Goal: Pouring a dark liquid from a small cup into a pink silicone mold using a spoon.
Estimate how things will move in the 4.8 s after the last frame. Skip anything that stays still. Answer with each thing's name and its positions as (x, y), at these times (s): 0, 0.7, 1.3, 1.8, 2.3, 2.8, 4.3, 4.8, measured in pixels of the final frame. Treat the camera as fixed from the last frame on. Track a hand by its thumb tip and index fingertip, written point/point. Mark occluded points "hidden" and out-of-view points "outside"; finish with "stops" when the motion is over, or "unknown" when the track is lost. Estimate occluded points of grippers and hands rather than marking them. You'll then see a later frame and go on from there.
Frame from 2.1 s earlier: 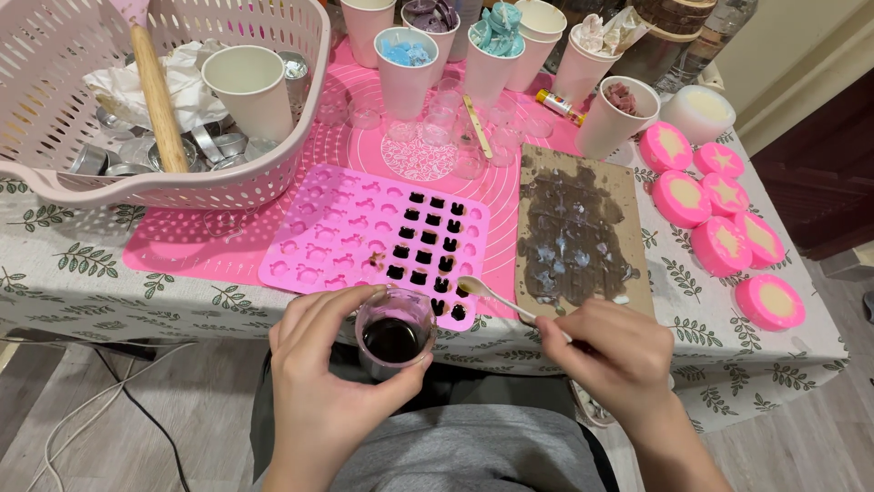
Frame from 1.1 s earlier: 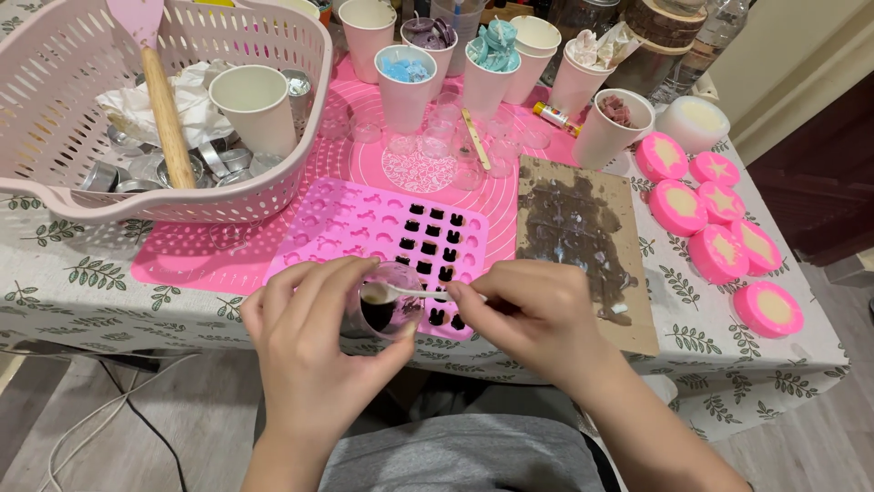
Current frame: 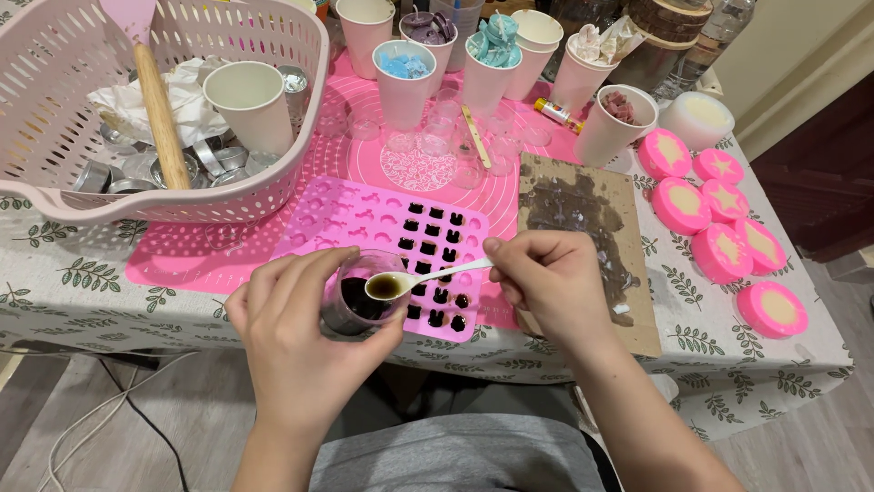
small clear plastic cup: (365, 292) (360, 294) (359, 301) (360, 302) (372, 305) (406, 311) (372, 299) (374, 305)
white plastic spoon: (434, 275) (502, 273) (511, 291) (514, 290) (519, 268) (440, 307) (499, 269) (519, 274)
left hand: (394, 311)/(350, 256) (386, 315)/(334, 256) (386, 320)/(334, 263) (385, 323)/(335, 264) (399, 327)/(351, 265) (426, 338)/(389, 273) (403, 316)/(349, 263) (402, 323)/(349, 267)
right hand: (492, 244)/(495, 277) (560, 251)/(561, 280) (564, 272)/(564, 298) (561, 278)/(564, 304) (582, 249)/(578, 273) (476, 301)/(491, 314) (561, 245)/(561, 272) (568, 254)/(568, 282)

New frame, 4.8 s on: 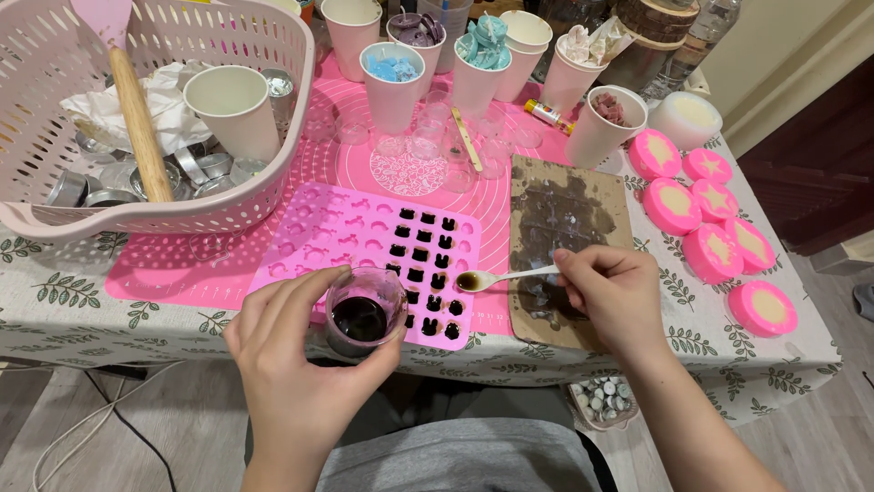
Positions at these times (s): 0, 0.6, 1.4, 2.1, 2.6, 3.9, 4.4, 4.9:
small clear plastic cup: (363, 312) (360, 313) (375, 310) (402, 314) (383, 314) (358, 323) (361, 322) (367, 323)
white plastic spoon: (512, 275) (514, 281) (509, 270) (427, 316) (463, 292) (508, 299) (517, 283) (507, 313)
left hand: (393, 329)/(337, 273) (390, 331)/(334, 275) (404, 329)/(354, 273) (420, 340)/(383, 280) (409, 333)/(363, 275) (386, 346)/(330, 284) (387, 343)/(330, 284) (395, 347)/(342, 286)
right hand: (561, 254)/(561, 282) (546, 274)/(559, 291) (584, 260)/(582, 286) (468, 299)/(473, 322) (534, 264)/(533, 290) (539, 305)/(554, 318) (569, 282)/(570, 302) (549, 326)/(560, 334)

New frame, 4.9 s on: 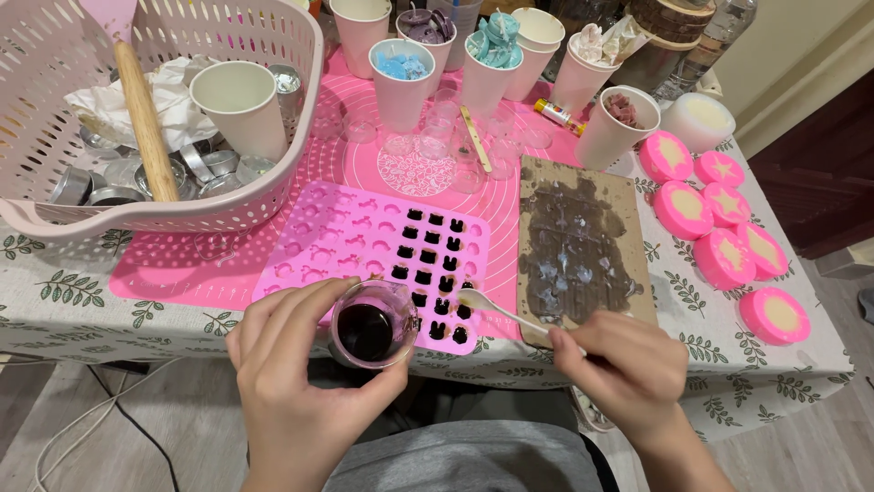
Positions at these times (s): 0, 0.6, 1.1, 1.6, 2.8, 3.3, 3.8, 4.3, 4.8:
small clear plastic cup: (371, 325) (370, 325) (376, 327) (408, 328) (383, 271) (375, 270) (366, 283) stops
white plastic spoon: (512, 316) (501, 330) (536, 301) (437, 329) (465, 255) (510, 248) (525, 261) (522, 265) (519, 266)
left hand: (399, 350)/(346, 288) (398, 348)/(342, 286) (405, 353)/(354, 287) (431, 354)/(390, 289) (413, 290)/(370, 233) (404, 291)/(353, 232) (393, 306)/(340, 244) stops
right hand: (555, 330)/(566, 338) (533, 357)/(553, 361) (616, 311)/(612, 333) (467, 328)/(482, 339) (536, 230)/(529, 248) (572, 229)/(569, 258) (579, 243)/(578, 269) (573, 247)/(572, 275) (572, 246)/(571, 274)

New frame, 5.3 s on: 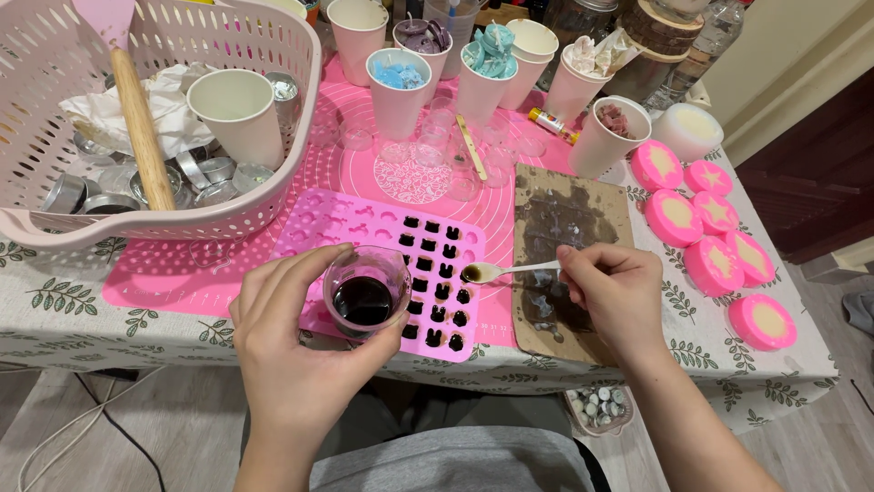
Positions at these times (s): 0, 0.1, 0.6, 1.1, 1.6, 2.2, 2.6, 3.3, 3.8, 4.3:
small clear plastic cup: (366, 292) (366, 292) (367, 292) (366, 292) (367, 292) (395, 283) (418, 288) (411, 287) (387, 278) (366, 266)
white plastic spoon: (513, 269) (514, 269) (513, 269) (513, 270) (521, 263) (471, 277) (449, 291) (450, 281) (489, 259) (518, 249)
left hand: (392, 316)/(340, 253) (392, 316)/(340, 253) (394, 317)/(339, 252) (392, 317)/(338, 253) (392, 317)/(338, 251) (421, 316)/(385, 243) (436, 316)/(404, 249) (435, 308)/(397, 248) (417, 296)/(370, 239) (393, 290)/(342, 232)
right hand: (564, 251)/(565, 277) (563, 250)/(563, 276) (562, 250)/(562, 276) (555, 258)/(558, 281) (574, 247)/(572, 274) (539, 265)/(540, 287) (479, 280)/(494, 298) (516, 253)/(514, 281) (557, 235)/(554, 265) (575, 237)/(569, 257)

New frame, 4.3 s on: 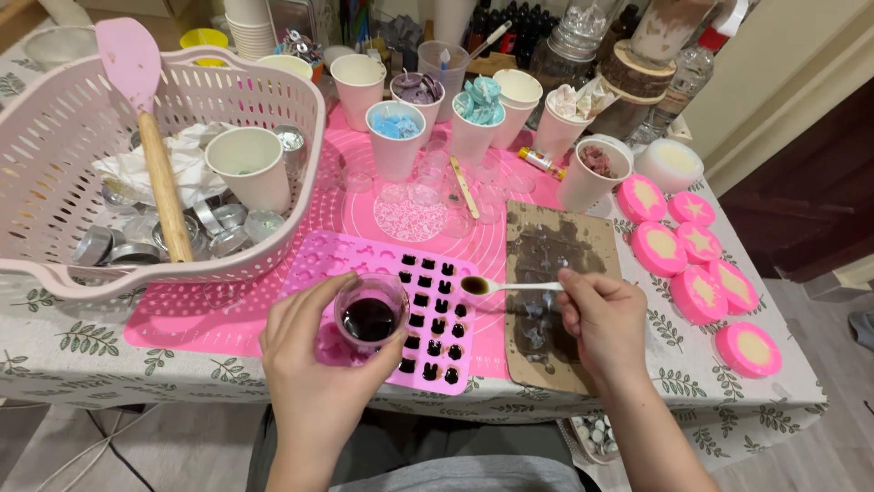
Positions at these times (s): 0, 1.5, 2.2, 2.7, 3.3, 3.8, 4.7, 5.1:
small clear plastic cup: (370, 313) (368, 306) (383, 306) (409, 313) (400, 309) (382, 302) (365, 301) (366, 303)
white plastic spoon: (515, 286) (496, 294) (502, 288) (432, 325) (436, 318) (467, 299) (509, 292) (509, 292)
left hand: (396, 334)/(347, 282) (394, 328)/(346, 271) (410, 331)/(367, 272) (421, 336)/(393, 278) (422, 329)/(384, 273) (409, 323)/(363, 268) (392, 324)/(340, 270) (392, 328)/(341, 271)
right hand: (568, 274)/(564, 293) (519, 304)/(537, 315) (569, 295)/(567, 315) (458, 324)/(471, 338) (491, 294)/(494, 325) (530, 277)/(531, 304) (559, 281)/(556, 308) (555, 281)/(552, 307)

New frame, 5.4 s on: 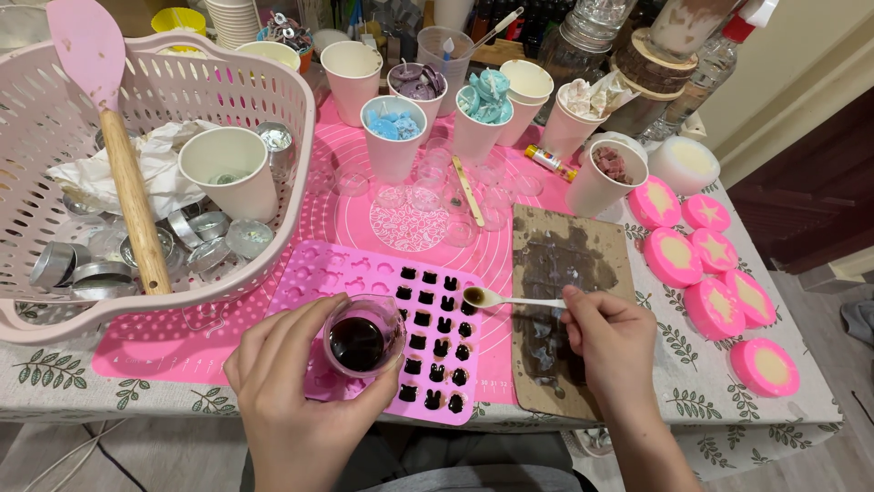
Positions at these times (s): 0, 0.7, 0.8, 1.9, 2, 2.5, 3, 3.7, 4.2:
small clear plastic cup: (362, 336) (365, 337) (365, 336) (414, 350) (415, 351) (406, 345) (377, 323) (329, 309) (304, 329)
white plastic spoon: (518, 301) (515, 293) (513, 294) (439, 357) (436, 356) (440, 344) (465, 311) (511, 279) (518, 284)
left hand: (393, 361)/(334, 304) (392, 364)/(337, 304) (392, 364)/(337, 303) (429, 375)/(394, 310) (429, 375)/(396, 311) (427, 364)/(386, 307) (405, 346)/(356, 287) (358, 330)/(308, 272) (333, 350)/(275, 293)
right hand: (572, 289)/(565, 318) (558, 293)/(558, 313) (547, 298)/(555, 314) (470, 359)/(489, 376) (470, 352)/(482, 372) (501, 320)/(502, 356) (533, 289)/(528, 315) (565, 266)/(561, 294) (567, 271)/(565, 302)

